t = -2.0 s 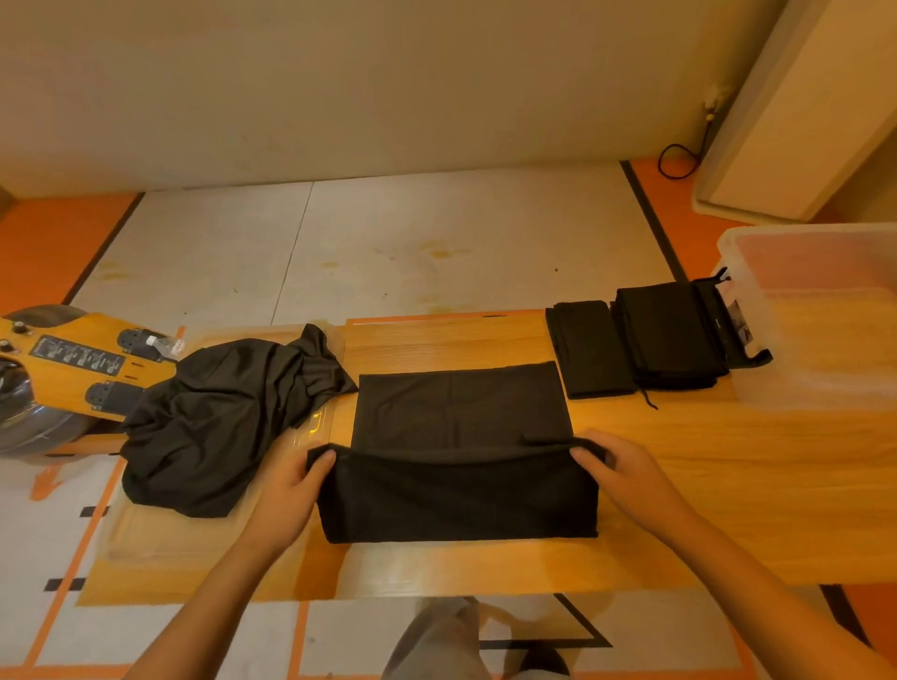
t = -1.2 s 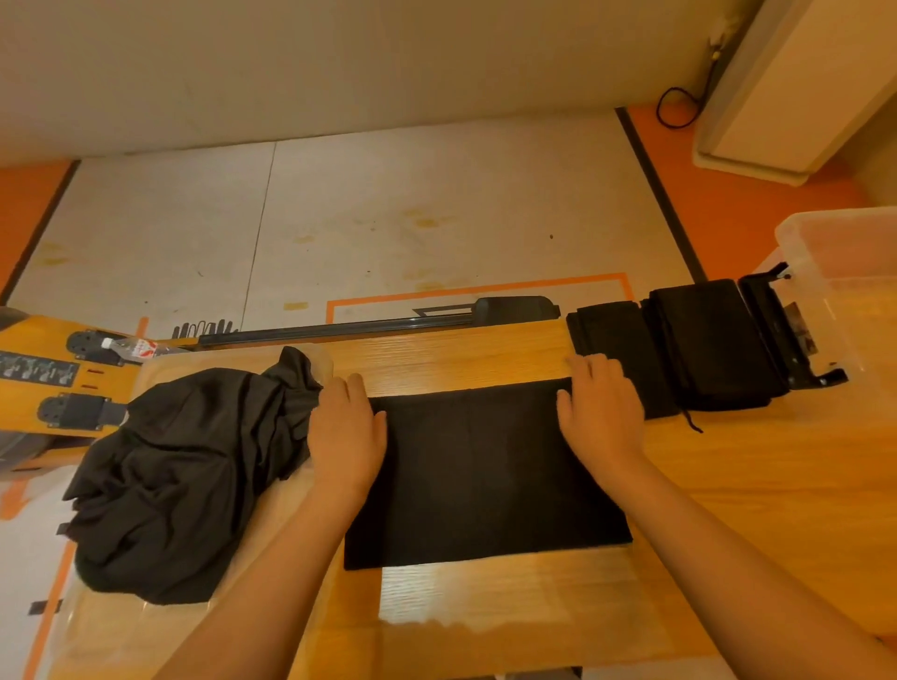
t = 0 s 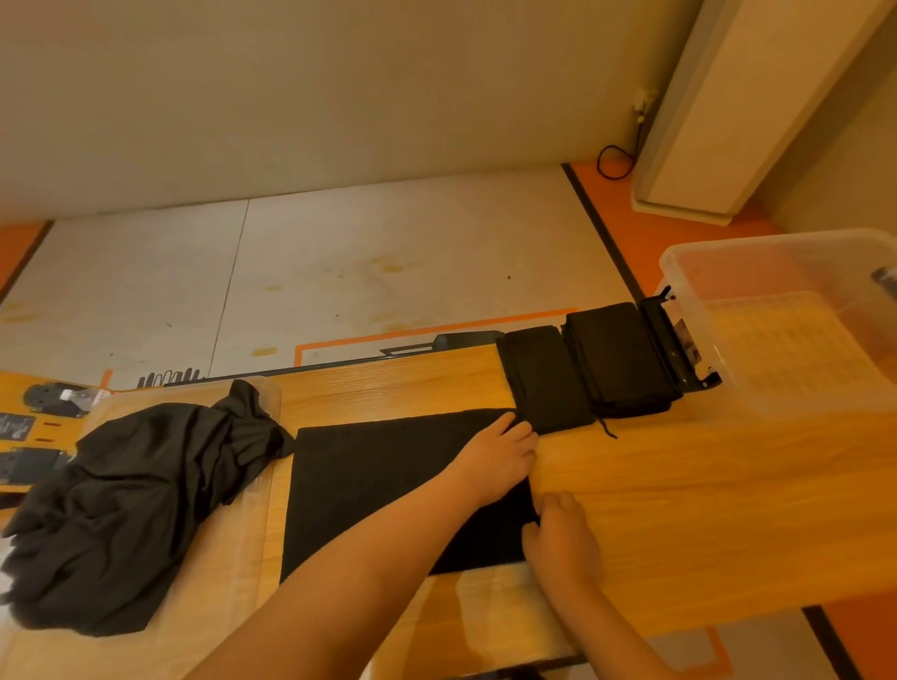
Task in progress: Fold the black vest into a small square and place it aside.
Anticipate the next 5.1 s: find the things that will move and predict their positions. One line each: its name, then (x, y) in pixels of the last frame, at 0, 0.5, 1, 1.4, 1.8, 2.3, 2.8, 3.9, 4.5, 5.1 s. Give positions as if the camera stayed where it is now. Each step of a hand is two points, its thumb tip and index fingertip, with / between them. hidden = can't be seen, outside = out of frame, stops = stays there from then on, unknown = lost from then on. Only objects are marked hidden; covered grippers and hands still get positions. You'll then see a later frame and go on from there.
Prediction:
black vest: (399, 480) (412, 503) (386, 387) (372, 246) (401, 468) (417, 540) (402, 543) (407, 480) (412, 536) (405, 541)
left hand: (511, 464)/(531, 445) (452, 425)/(436, 409) (329, 289)/(318, 269) (303, 249)/(290, 227) (383, 633)/(392, 579) (412, 675)/(403, 637) (388, 510)/(375, 460) (399, 631)/(390, 555) outside/(410, 638) (361, 656)/(360, 638)
right hand: (532, 513)/(533, 492) (511, 441)/(505, 433) (434, 266)/(429, 266) (447, 204)/(436, 192) (475, 542)/(445, 517) (490, 664)/(482, 646) (406, 512)/(407, 470) (405, 617)/(424, 549) outside/(444, 641) (493, 595)/(480, 584)

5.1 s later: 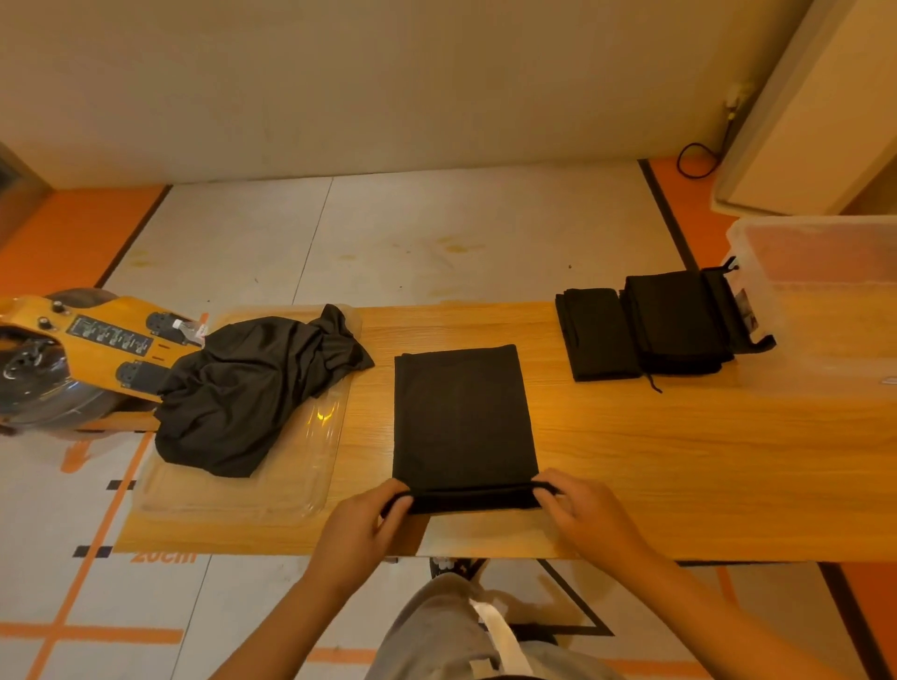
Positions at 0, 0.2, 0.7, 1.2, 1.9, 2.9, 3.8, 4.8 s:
black vest: (462, 432) (463, 413) (462, 399) (456, 392) (460, 383) (480, 400) (484, 472) (489, 458)
left hand: (421, 503)/(419, 497) (405, 429)/(407, 430) (414, 354)/(413, 355) (402, 339)/(391, 334) (442, 379)/(432, 344) (459, 455)/(467, 416) (443, 572)/(472, 506) (449, 431)/(445, 432)
right hand: (532, 489)/(521, 481) (521, 427)/(517, 434) (510, 344)/(513, 349) (509, 340)/(520, 329) (482, 377)/(495, 345) (510, 448)/(522, 413) (536, 601)/(504, 520) (525, 432)/(524, 432)

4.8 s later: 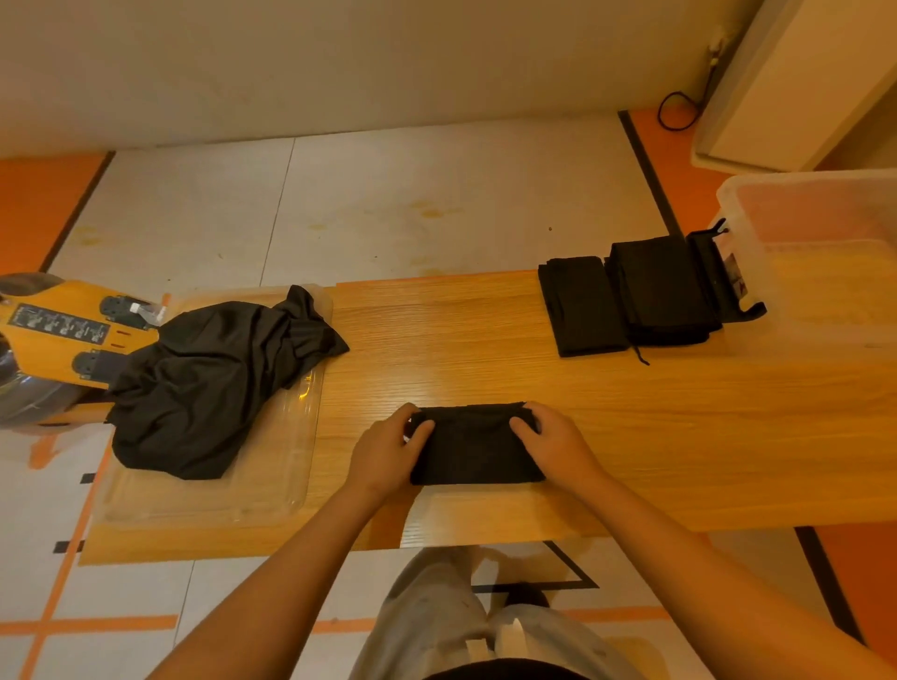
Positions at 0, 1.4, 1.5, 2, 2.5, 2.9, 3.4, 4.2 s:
black vest: (474, 444) (477, 420) (475, 420) (465, 437) (460, 440) (470, 455) (505, 401) (523, 433)
left hand: (430, 419)/(427, 419) (468, 439)/(461, 425) (465, 438)/(458, 410) (438, 443)/(429, 402) (444, 439)/(440, 393) (441, 436)/(444, 419) (463, 426)/(478, 405) (472, 408)/(445, 384)
right hand: (510, 415)/(509, 415) (475, 430)/(483, 413) (467, 420)/(470, 405) (495, 428)/(498, 393) (483, 437)/(478, 391) (489, 432)/(487, 411) (536, 443)/(528, 415) (560, 411)/(572, 377)

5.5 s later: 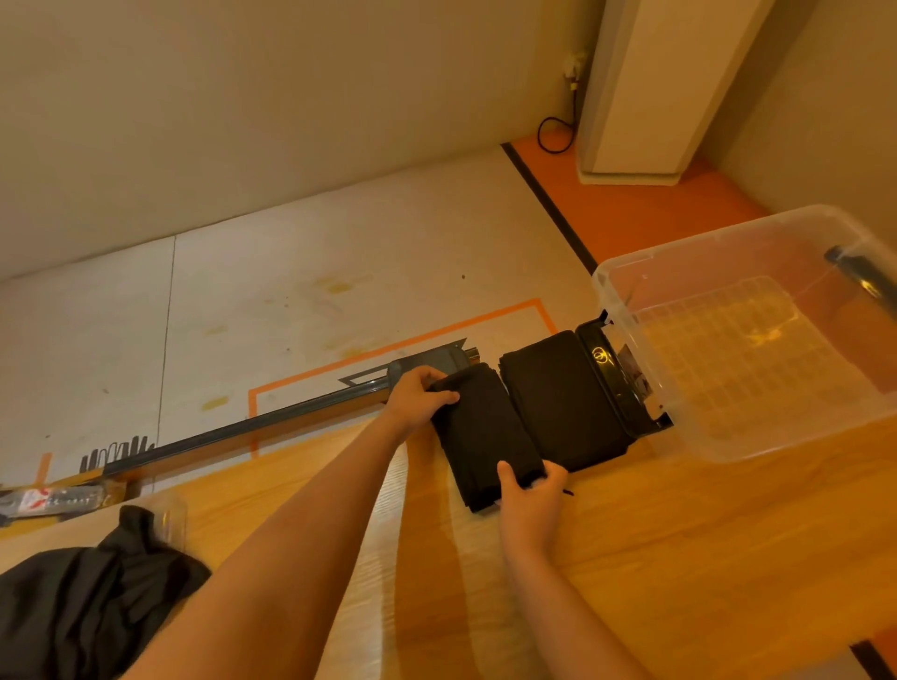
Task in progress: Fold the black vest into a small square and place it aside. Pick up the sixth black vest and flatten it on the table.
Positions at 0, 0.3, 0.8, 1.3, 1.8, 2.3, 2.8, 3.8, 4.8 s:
black vest: (63, 617) (63, 617) (63, 617) (63, 617) (63, 617) (63, 617) (63, 617) (137, 591) (273, 355)
left hand: (457, 395)/(452, 384) (467, 384)/(463, 371) (463, 380)/(448, 359) (493, 415)/(499, 375) (494, 417)/(483, 370) (408, 537)/(377, 481) outside outside outside
right hand: (502, 461)/(534, 457) (508, 465)/(537, 461) (506, 463)/(518, 459) (475, 452)/(500, 413) (472, 517)/(499, 463) (458, 618)/(455, 539) outside/(318, 673) outside/(7, 646) (24, 259)/(62, 323)

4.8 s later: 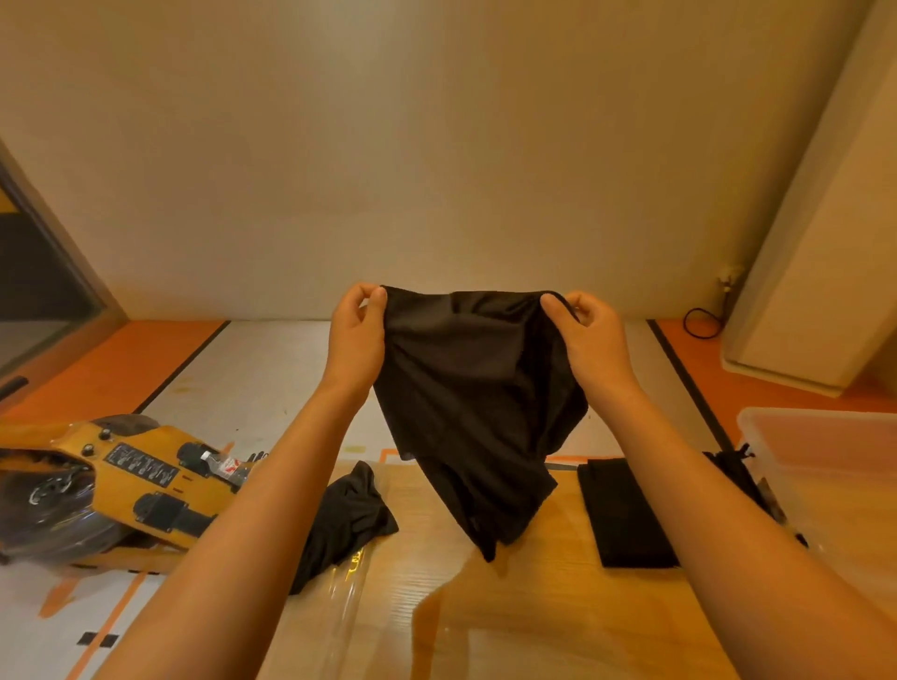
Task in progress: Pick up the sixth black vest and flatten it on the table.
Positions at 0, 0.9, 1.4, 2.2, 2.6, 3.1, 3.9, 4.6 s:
black vest: (476, 400) (471, 531) (485, 617) (526, 509) (482, 512) (496, 492) (500, 404) (484, 448)
left hand: (377, 284)/(390, 304) (417, 517)/(406, 493) (424, 534)/(417, 541) (442, 379)/(448, 398) (473, 372)/(480, 348) (359, 373)/(377, 368) (380, 254)/(393, 257) (491, 306)/(483, 307)
right hand: (546, 294)/(546, 315) (524, 483)/(521, 478) (474, 531)/(490, 530) (527, 374)/(513, 382) (453, 436)/(472, 433) (530, 423)/(527, 425) (593, 270)/(580, 277) (506, 291)/(479, 303)

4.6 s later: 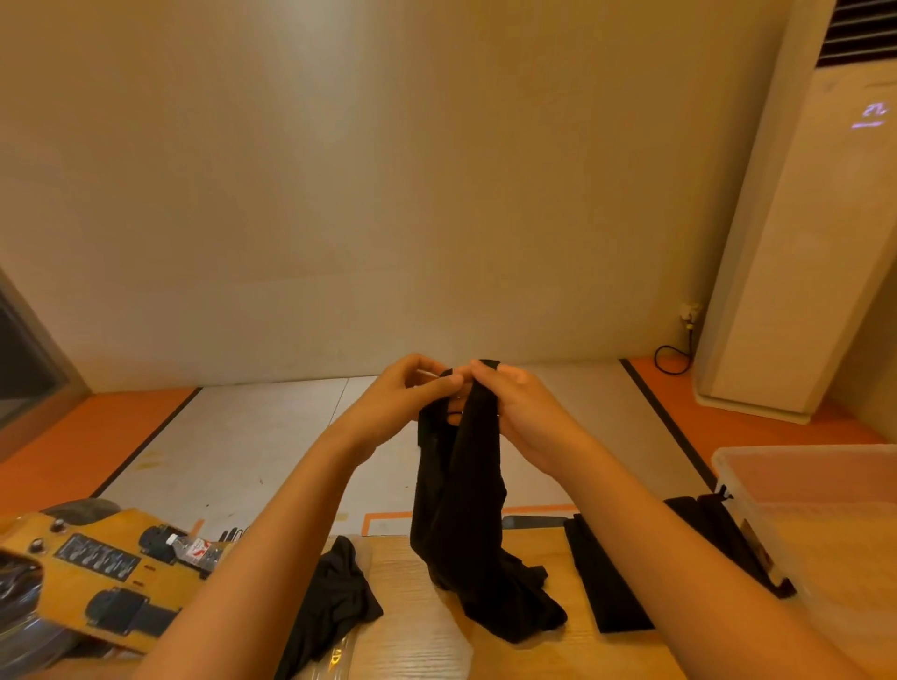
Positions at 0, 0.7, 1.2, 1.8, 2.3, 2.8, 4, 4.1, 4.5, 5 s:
black vest: (467, 512) (458, 475) (461, 460) (469, 446) (512, 507) (498, 561) (419, 458) (400, 452) (390, 450) (423, 451)
left hand: (458, 376)/(451, 376) (314, 338)/(332, 352) (316, 300)/(333, 316) (335, 293)/(348, 282) (459, 323)/(468, 350) (440, 350)/(450, 360) (354, 231)/(365, 248) (314, 194)/(332, 212) (284, 214)/(303, 227) (295, 247)/(312, 256)
right hand: (471, 362)/(446, 374) (553, 318)/(542, 330) (577, 278)/(567, 277) (614, 226)/(601, 214) (506, 330)/(482, 321) (421, 444)/(401, 395) (458, 388)/(458, 380) (478, 413)/(470, 406) (525, 339)/(517, 342) (535, 303)/(535, 303)

